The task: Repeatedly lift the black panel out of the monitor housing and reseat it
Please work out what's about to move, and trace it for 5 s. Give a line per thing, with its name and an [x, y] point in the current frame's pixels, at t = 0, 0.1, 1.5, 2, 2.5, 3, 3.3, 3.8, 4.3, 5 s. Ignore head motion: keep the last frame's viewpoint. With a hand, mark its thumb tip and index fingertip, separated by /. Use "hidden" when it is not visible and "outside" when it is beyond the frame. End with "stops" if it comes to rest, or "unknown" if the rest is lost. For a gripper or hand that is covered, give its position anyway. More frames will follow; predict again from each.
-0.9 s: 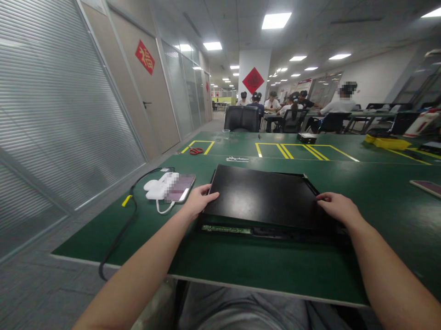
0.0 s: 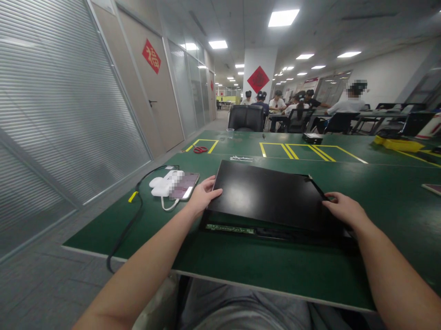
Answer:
flat black display panel: [269, 193] [268, 192] [280, 181] [323, 172] [344, 177] [365, 183] [365, 183] [365, 182] [332, 180] [284, 176]
left hand: [225, 191]/[223, 184] [225, 191]/[223, 183] [213, 178]/[214, 176] [219, 188]/[220, 186] [222, 195]/[223, 191] [222, 196]/[223, 192] [223, 197]/[224, 193] [223, 197]/[224, 193] [222, 194]/[223, 188] [209, 178]/[214, 175]
right hand: [322, 200]/[323, 197] [322, 200]/[324, 197] [353, 186]/[347, 179] [372, 190]/[379, 185] unknown

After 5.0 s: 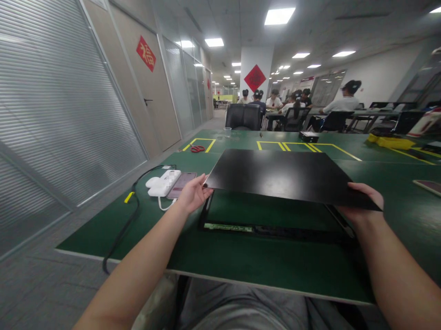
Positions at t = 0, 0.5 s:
flat black display panel: [281, 174] [262, 181]
right hand: [346, 185]/[339, 175] [321, 195]/[318, 188]

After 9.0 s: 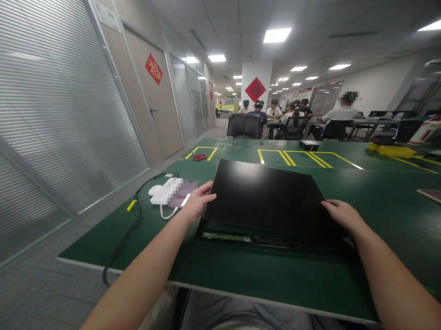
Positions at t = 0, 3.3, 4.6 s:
left hand: [219, 197]/[218, 183] [210, 201]/[213, 195] [209, 190]/[208, 183]

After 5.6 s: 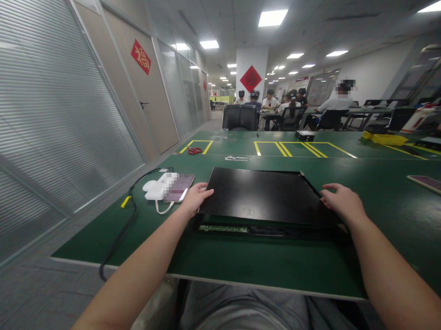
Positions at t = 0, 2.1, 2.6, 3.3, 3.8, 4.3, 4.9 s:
left hand: [218, 190]/[209, 186] [215, 199]/[212, 193] [213, 198]/[214, 191] [207, 198]/[207, 193] [205, 199]/[209, 195] [208, 193]/[213, 186] [210, 187]/[208, 179]

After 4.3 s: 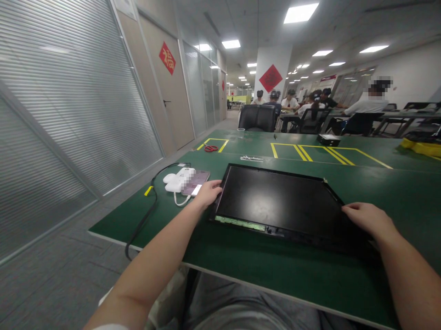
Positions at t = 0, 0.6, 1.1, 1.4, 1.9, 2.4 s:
flat black display panel: [279, 199] [279, 197] [278, 196] [280, 196] [279, 197] [283, 189]
left hand: [223, 191]/[228, 185] [226, 185]/[224, 176] [228, 184]/[220, 175] [231, 183]/[230, 179] [232, 186]/[232, 180] [233, 186]/[233, 172]

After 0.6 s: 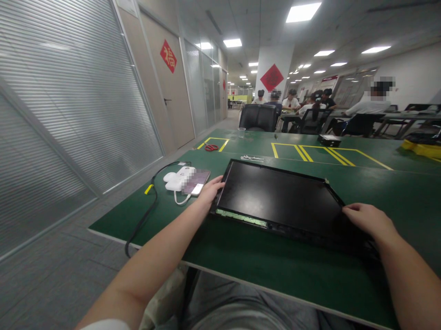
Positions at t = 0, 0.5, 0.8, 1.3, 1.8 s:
left hand: [226, 185]/[224, 176] [229, 184]/[220, 174] [231, 183]/[230, 179] [232, 185]/[232, 180] [233, 185]/[233, 172]

